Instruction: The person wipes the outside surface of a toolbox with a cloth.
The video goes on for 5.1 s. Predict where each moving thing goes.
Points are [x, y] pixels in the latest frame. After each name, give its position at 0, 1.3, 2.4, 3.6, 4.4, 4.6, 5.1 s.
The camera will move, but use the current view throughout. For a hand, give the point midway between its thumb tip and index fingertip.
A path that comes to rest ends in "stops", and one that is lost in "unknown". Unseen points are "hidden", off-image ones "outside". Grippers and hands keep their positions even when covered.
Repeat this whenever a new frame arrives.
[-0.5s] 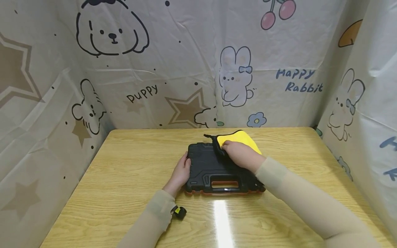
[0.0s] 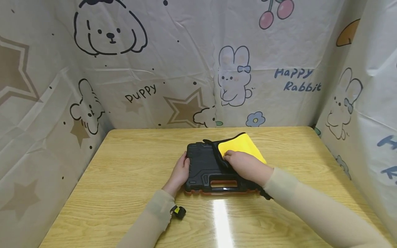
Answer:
yellow cloth with black edging: [241, 152] [248, 175] [247, 173] [246, 153] [248, 142] stops
right hand: [222, 160] [233, 187] [233, 183] [232, 161] [234, 146] [235, 143] [237, 140]

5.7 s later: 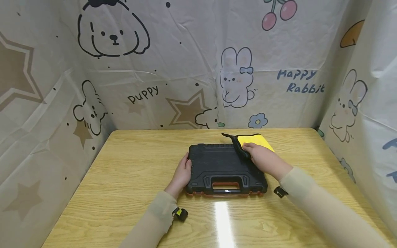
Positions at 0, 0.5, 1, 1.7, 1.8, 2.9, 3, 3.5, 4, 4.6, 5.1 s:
yellow cloth with black edging: [254, 147] [256, 153] [262, 163] [266, 176] [266, 178] [264, 179] [262, 176] [287, 166] [303, 149] [290, 153] [290, 163]
right hand: [240, 150] [242, 161] [247, 173] [253, 186] [254, 188] [257, 187] [260, 181] [284, 151] [299, 136] [278, 153] [271, 166]

